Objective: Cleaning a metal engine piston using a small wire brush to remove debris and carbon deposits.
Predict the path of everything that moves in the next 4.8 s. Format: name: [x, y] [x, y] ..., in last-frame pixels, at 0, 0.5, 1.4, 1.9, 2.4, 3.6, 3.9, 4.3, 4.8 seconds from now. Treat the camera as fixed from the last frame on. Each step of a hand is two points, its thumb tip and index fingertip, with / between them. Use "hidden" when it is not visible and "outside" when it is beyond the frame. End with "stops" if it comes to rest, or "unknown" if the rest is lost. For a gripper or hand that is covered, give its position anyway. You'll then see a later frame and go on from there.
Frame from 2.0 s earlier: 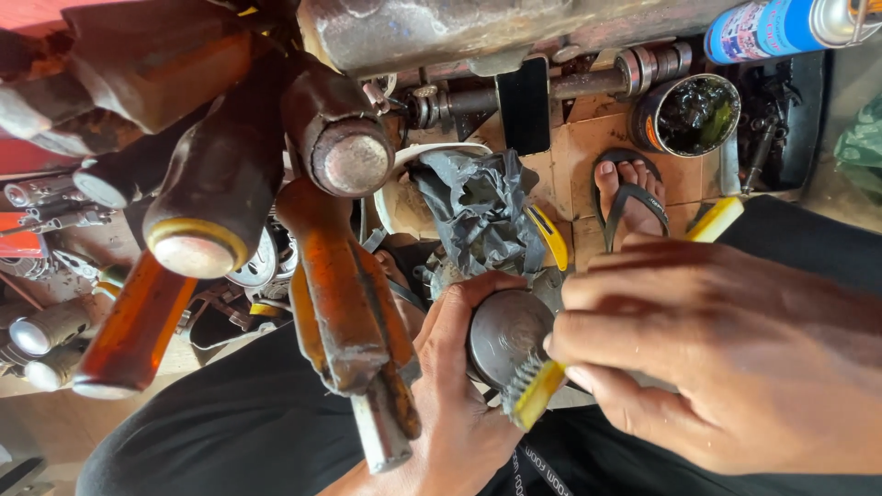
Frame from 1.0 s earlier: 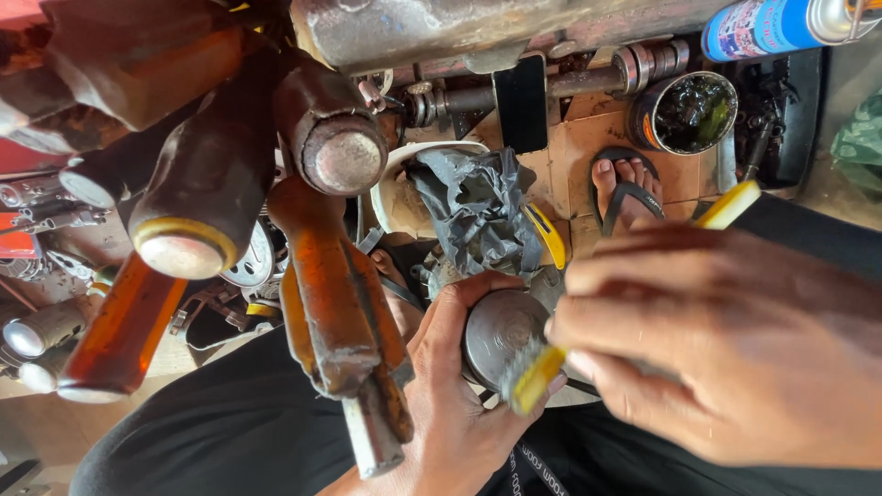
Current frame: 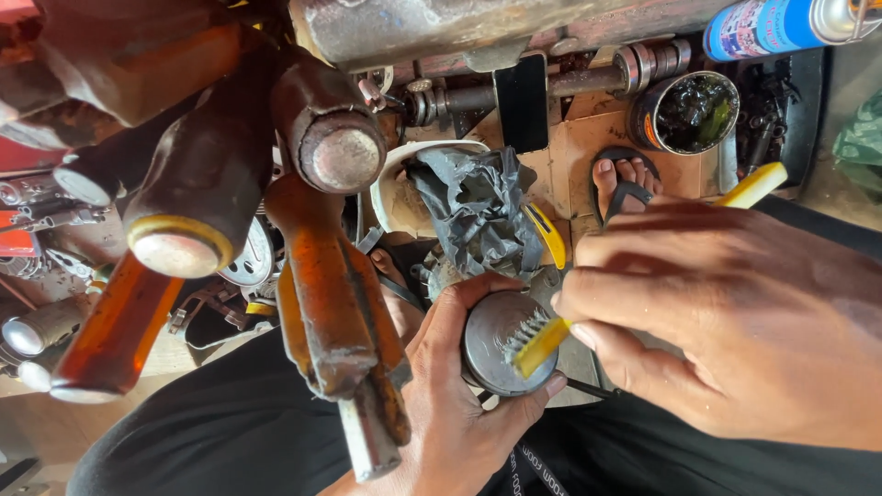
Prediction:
yellow wire brush: [540, 347] [540, 406] [542, 353] [537, 402] [537, 406] [541, 360] [537, 381] [536, 378] [536, 393]
right hand: [578, 319]/[609, 329] [570, 385]/[600, 391] [577, 324]/[601, 333] [568, 385]/[592, 384] [568, 390]/[595, 388] [577, 332]/[607, 345] [577, 371]/[584, 369] [580, 364]/[583, 361] [570, 381]/[582, 371]

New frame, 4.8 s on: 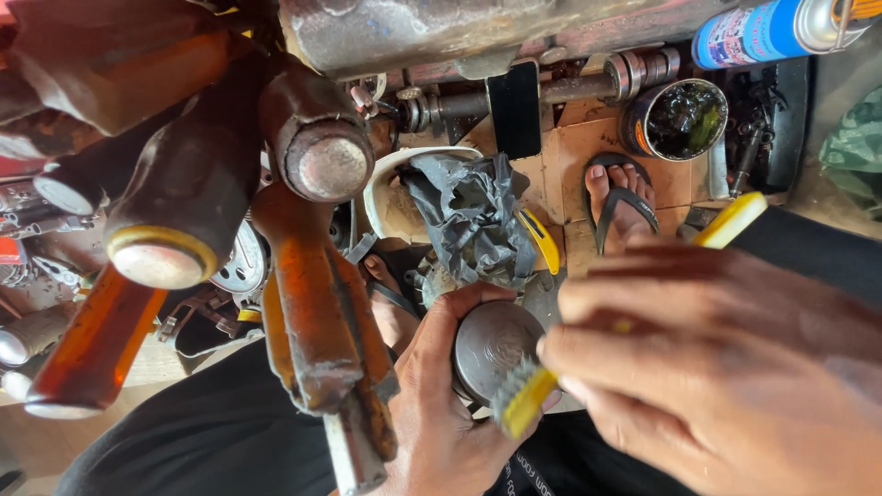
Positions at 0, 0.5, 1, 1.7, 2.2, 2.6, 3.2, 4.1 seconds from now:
yellow wire brush: [529, 400] [529, 429] [529, 377] [526, 395] [526, 393] [527, 396] [525, 386] [525, 428]
left hand: [559, 371]/[510, 300] [555, 373]/[519, 304] [559, 386]/[509, 301] [551, 376]/[510, 303] [563, 380]/[511, 302] [561, 380]/[513, 304] [559, 391]/[512, 303] [551, 385]/[520, 310]
right hand: [564, 387]/[576, 377] [563, 414]/[583, 404] [563, 353]/[594, 364] [570, 392]/[577, 381] [569, 389]/[571, 377] [569, 399]/[573, 382] [565, 377]/[583, 371] [567, 417]/[576, 402]

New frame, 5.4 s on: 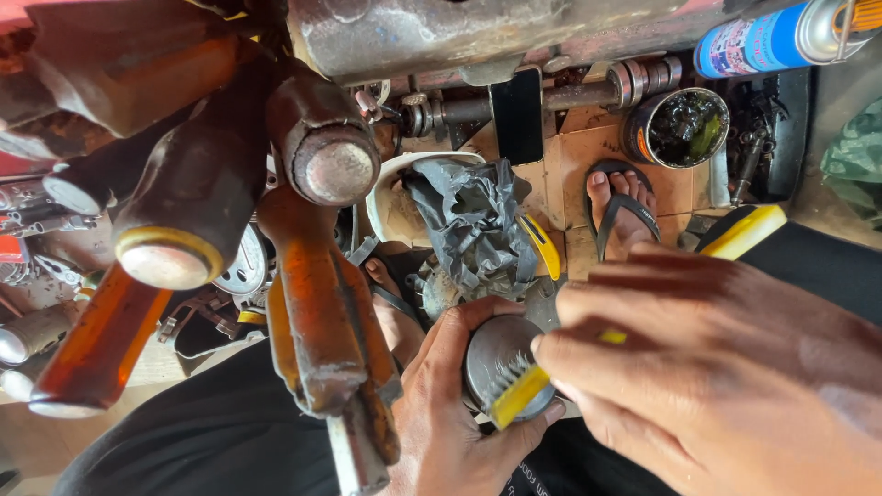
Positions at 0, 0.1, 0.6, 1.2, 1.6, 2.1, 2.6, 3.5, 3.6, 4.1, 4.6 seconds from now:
yellow wire brush: [521, 394] [520, 407] [518, 440] [518, 419] [518, 419] [517, 421] [519, 403] [516, 441] [515, 414] [516, 421] [515, 441]
left hand: [578, 400]/[516, 311] [576, 390]/[516, 310] [550, 403]/[522, 314] [564, 393]/[519, 313] [567, 384]/[519, 312] [563, 388]/[521, 312] [569, 393]/[518, 314] [552, 404]/[524, 317] [571, 392]/[519, 313] [567, 388]/[521, 313] [549, 405]/[524, 316]
right hand: [565, 391]/[586, 387] [560, 403]/[583, 392] [559, 402]/[605, 424] [559, 403]/[584, 395] [561, 419]/[563, 386] [560, 413]/[562, 390] [559, 397]/[572, 382] [570, 404]/[590, 416] [558, 408]/[564, 385] [559, 412]/[567, 392] [558, 403]/[587, 416]

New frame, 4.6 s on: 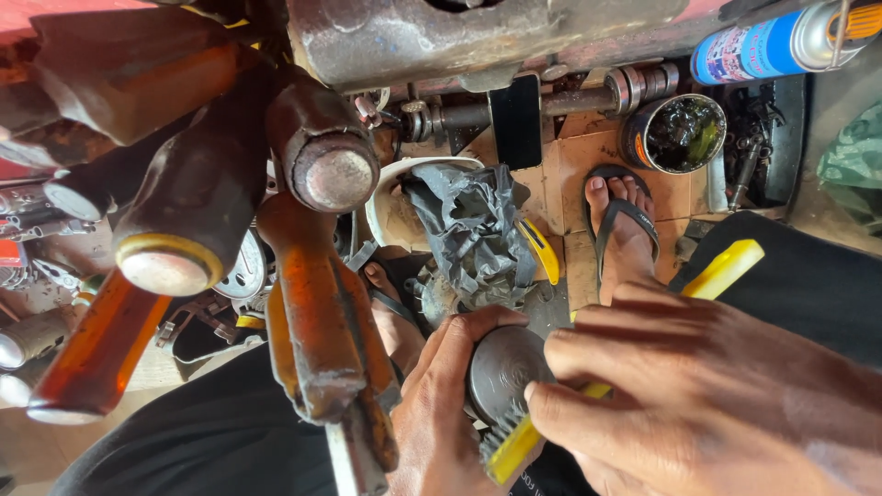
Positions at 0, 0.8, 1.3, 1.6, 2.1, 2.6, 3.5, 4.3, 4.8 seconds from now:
yellow wire brush: [515, 448] [517, 422] [519, 414] [520, 400] [524, 437] [523, 409] [523, 435] [524, 419] [524, 441]
left hand: [549, 411]/[525, 321] [570, 399]/[520, 322] [569, 398]/[519, 319] [561, 404]/[518, 315] [557, 397]/[522, 318] [572, 402]/[517, 319] [559, 395]/[520, 320] [570, 387]/[516, 314] [561, 391]/[520, 319]
right hand: [559, 410]/[588, 422] [563, 415]/[570, 395] [556, 408]/[574, 396] [562, 389]/[571, 386] [561, 422]/[570, 408] [556, 395]/[580, 396] [552, 412]/[583, 411] [555, 410]/[579, 402] [549, 415]/[589, 417]

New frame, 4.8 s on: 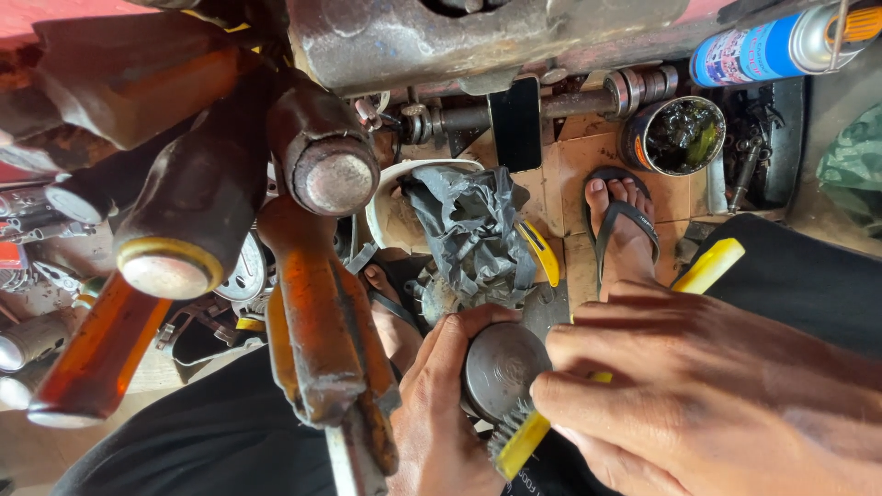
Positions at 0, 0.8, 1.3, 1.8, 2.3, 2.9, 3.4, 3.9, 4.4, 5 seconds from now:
yellow wire brush: [524, 444] [524, 417] [527, 441] [528, 418] [527, 438] [529, 421] [530, 440] [530, 421] [530, 441] [529, 429]
left hand: [560, 393]/[519, 321] [560, 388]/[511, 313] [560, 388]/[517, 322] [557, 386]/[507, 317] [548, 387]/[513, 320] [558, 387]/[507, 316] [532, 390]/[515, 320] [556, 383]/[506, 315] [536, 393]/[515, 321] [560, 388]/[513, 320]
right hand: [549, 417]/[588, 419] [558, 406]/[574, 399] [560, 415]/[598, 424] [559, 405]/[584, 400] [561, 414]/[594, 419] [561, 401]/[588, 398] [566, 407]/[593, 416] [570, 398]/[588, 396] [570, 407]/[593, 418] [560, 403]/[589, 406]

